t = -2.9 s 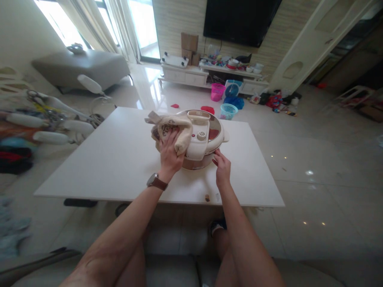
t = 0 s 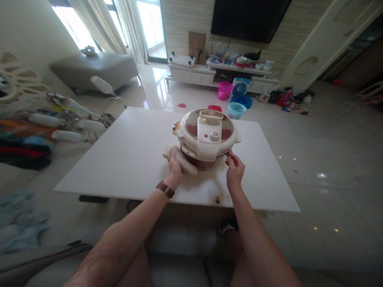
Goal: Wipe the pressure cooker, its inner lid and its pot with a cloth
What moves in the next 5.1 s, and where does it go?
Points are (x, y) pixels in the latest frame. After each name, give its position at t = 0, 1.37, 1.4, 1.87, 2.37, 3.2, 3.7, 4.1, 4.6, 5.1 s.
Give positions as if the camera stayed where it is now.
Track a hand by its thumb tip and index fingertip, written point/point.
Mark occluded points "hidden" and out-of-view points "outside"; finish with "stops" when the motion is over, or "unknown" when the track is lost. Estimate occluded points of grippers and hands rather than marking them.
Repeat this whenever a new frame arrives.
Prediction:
beige patterned cloth: (178, 159) (262, 149) (270, 148) (210, 130) (222, 162) (231, 161) (218, 170) (228, 167) (238, 156) (236, 161)
left hand: (172, 151)/(180, 149) (182, 157)/(190, 164) (182, 157)/(190, 163) (189, 160)/(193, 165) (185, 159)/(187, 162) (186, 155)/(183, 149) (189, 157)/(187, 149) (188, 160)/(186, 151) (189, 157)/(190, 158) (198, 153)/(200, 163)
right hand: (228, 157)/(227, 151) (261, 158)/(269, 149) (265, 155)/(276, 147) (217, 140)/(220, 133) (223, 166)/(229, 162) (228, 157)/(230, 157) (217, 167)/(216, 167) (223, 162)/(224, 160) (229, 155)/(233, 154) (233, 159)/(236, 158)

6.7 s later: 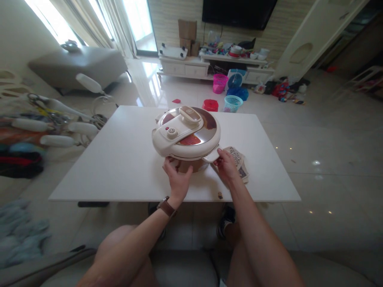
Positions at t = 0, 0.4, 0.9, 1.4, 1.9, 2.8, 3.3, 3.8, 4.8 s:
brown and cream pressure cooker: (189, 139) (196, 137) (209, 134) stops
beige patterned cloth: (236, 164) (236, 164) (236, 164) (236, 174) (204, 188) (210, 124) (179, 145) (191, 158) (206, 171)
left hand: (192, 166)/(171, 154) (198, 163)/(173, 146) (194, 152)/(181, 142) (203, 169)/(199, 171) (205, 173)/(205, 175) (211, 150)/(213, 130) (179, 143)/(180, 140) (197, 158)/(195, 154) (214, 171)/(216, 171)
right hand: (217, 148)/(218, 154) (219, 154)/(220, 161) (211, 169)/(214, 170) (226, 178)/(224, 177) (198, 179)/(199, 180) (229, 154)/(226, 162) (231, 153)/(230, 153) (231, 150)/(236, 147) (231, 151)/(234, 148)

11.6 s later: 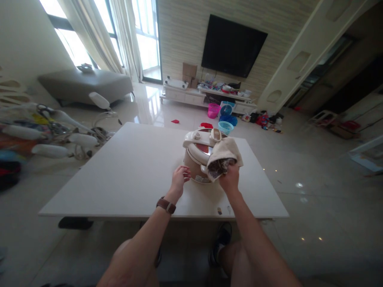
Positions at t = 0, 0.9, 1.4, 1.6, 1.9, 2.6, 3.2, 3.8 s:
beige patterned cloth: (224, 158) (219, 180) (229, 179) (215, 186) (230, 180) (231, 173) stops
left hand: (187, 171)/(188, 169) (192, 165)/(190, 157) (189, 164)/(190, 157) (189, 164)/(189, 157) (191, 166)/(190, 157) (193, 168)/(188, 158) stops
right hand: (218, 167)/(218, 161) (210, 179)/(213, 173) (227, 171)/(221, 172) (216, 180)/(215, 179) (226, 175)/(225, 173) (226, 171)/(227, 169) stops

